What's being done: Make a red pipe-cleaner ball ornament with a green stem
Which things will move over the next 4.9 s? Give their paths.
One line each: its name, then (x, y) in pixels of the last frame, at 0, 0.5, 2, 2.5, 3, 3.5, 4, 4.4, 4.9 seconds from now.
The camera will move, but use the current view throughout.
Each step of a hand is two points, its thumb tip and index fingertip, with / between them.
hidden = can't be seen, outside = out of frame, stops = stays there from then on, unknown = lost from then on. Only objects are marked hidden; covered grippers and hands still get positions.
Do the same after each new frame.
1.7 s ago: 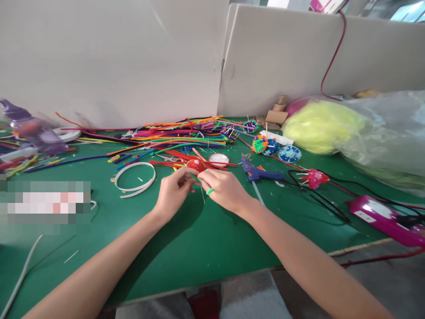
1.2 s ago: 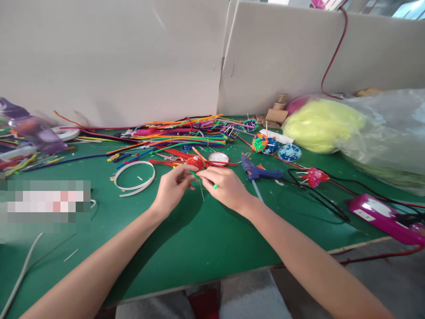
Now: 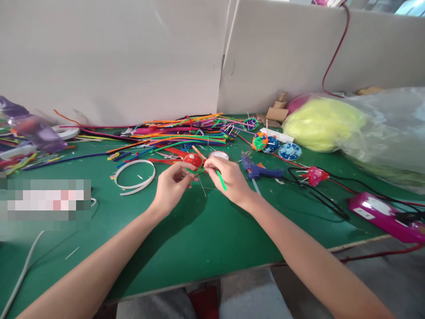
green pipe cleaner: (218, 175) (220, 168) (207, 165) (200, 172) (204, 165) (201, 170) (202, 170) (202, 163) (200, 162)
right hand: (208, 168)/(206, 172) (208, 166)/(207, 167) (211, 159)/(209, 158) (207, 169)/(205, 173) (209, 164)/(201, 162) (206, 168)/(205, 171) (208, 162)/(204, 161) (203, 171)/(199, 171) (198, 174)/(202, 176)

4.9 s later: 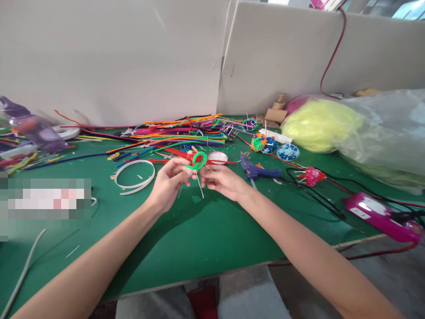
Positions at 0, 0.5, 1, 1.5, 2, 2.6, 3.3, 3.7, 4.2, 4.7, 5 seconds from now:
red pipe-cleaner ball with white spokes: (197, 161) (194, 160) (196, 160) (199, 163) (195, 160) (190, 156) (191, 157) (192, 157) (197, 161) (197, 164) (197, 168)
green pipe cleaner: (199, 162) (197, 164) (199, 163) (202, 167) (199, 166) (194, 161) (206, 157) (204, 160) (203, 169) (195, 172) (195, 174)
left hand: (194, 172)/(189, 165) (191, 170)/(187, 163) (193, 173)/(189, 165) (197, 177)/(193, 169) (192, 173)/(187, 166) (188, 168)/(183, 162) (189, 172)/(185, 163) (191, 171)/(186, 162) (197, 175)/(193, 167) (197, 177)/(195, 165) (199, 182)/(197, 167)
right hand: (197, 174)/(201, 176) (200, 171)/(197, 172) (201, 167)/(196, 168) (200, 175)/(205, 175) (205, 167)/(205, 166) (202, 171)/(202, 174) (220, 154)/(218, 160) (220, 158)/(218, 162) (211, 166)/(210, 169) (205, 174)/(201, 176) (203, 177)/(200, 180)

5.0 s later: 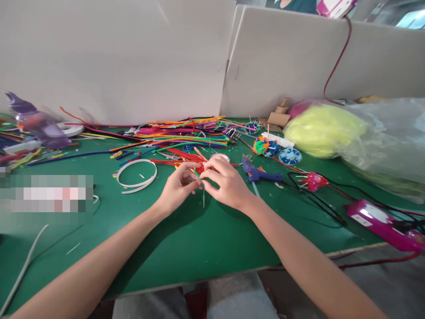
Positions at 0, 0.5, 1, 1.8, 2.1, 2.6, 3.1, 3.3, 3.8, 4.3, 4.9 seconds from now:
green pipe cleaner: (198, 175) (196, 176) (197, 176) (195, 174) (195, 171) (193, 170) (198, 173) (206, 171) stops
left hand: (202, 183)/(200, 168) (200, 183)/(199, 169) (199, 182)/(196, 168) (198, 179)/(195, 168) (197, 177)/(192, 170) (196, 175)/(198, 176) (195, 175)/(197, 177) (195, 174)/(196, 176) (193, 173)/(196, 174) (194, 175)/(196, 177) (194, 176)/(196, 177)
right hand: (206, 179)/(202, 181) (205, 179)/(201, 181) (207, 177)/(203, 179) (205, 176)/(202, 180) (205, 174)/(202, 176) (206, 174)/(202, 175) (202, 176)/(205, 180) (198, 182)/(203, 191) (199, 185)/(200, 193) (202, 178)/(203, 183) (201, 184)/(203, 191)

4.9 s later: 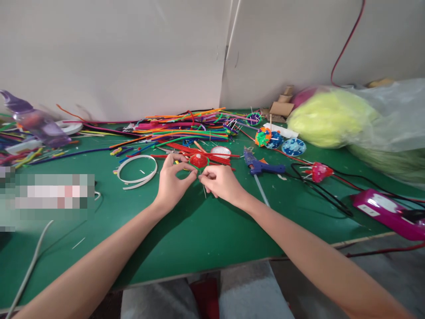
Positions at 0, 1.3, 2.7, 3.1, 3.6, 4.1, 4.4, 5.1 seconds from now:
green pipe cleaner: (206, 164) (192, 165) hidden hidden hidden hidden hidden hidden
right hand: (200, 178)/(203, 185) (201, 172)/(196, 172) (203, 171)/(200, 174) (202, 171)/(200, 173) (202, 171)/(199, 174) (199, 170)/(200, 173) (199, 169)/(200, 173) (202, 170)/(200, 174)

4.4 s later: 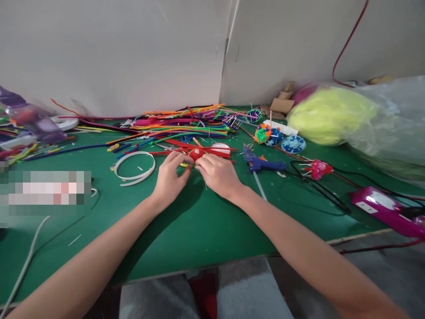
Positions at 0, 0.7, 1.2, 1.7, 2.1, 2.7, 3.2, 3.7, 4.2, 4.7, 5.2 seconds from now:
red pipe-cleaner ball with white spokes: (196, 156) (196, 156) (197, 156) (196, 156) (196, 157) (195, 156) (193, 152) (193, 151) (185, 147) (191, 149) (190, 149)
green pipe cleaner: hidden hidden hidden hidden hidden hidden (197, 158) (198, 157) (191, 152) (199, 149) (197, 149)
left hand: (187, 167)/(194, 164) (191, 166)/(196, 167) (192, 166)/(197, 165) (192, 167)/(196, 168) (193, 167)/(197, 168) (193, 167)/(197, 169) (189, 161)/(192, 161) (189, 160)/(191, 161) (184, 157)/(184, 158) (192, 165)/(193, 166) (191, 165)/(193, 168)
right hand: (197, 165)/(198, 169) (200, 167)/(199, 171) (203, 166)/(201, 167) (202, 167)/(199, 169) (201, 167)/(199, 169) (201, 165)/(198, 169) (200, 166)/(197, 166) (201, 163)/(196, 163) (192, 163)/(189, 158) (196, 163)/(197, 165) (196, 163)/(198, 168)

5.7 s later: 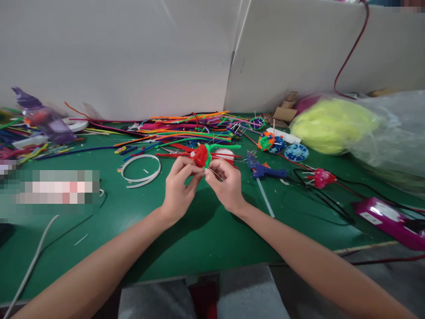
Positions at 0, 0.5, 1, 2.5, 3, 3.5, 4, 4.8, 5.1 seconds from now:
red pipe-cleaner ball with white spokes: (201, 157) (205, 156) (204, 157) (201, 162) (208, 167) (210, 172) (206, 166) (198, 158) (198, 158)
left hand: (201, 171)/(204, 175) (206, 173)/(206, 171) (204, 167)/(194, 165) (203, 169)/(203, 164) (211, 178)/(211, 175) (211, 180)/(212, 176) (207, 173)/(210, 168) (200, 163)/(203, 157) (201, 164)/(204, 157)
right hand: (205, 171)/(208, 174) (210, 168)/(214, 174) (208, 161)/(213, 170) (219, 153)/(219, 156) (224, 147)/(223, 155) (221, 151)/(221, 160) (219, 158)/(220, 167) (215, 165)/(211, 164) (207, 171)/(208, 164)

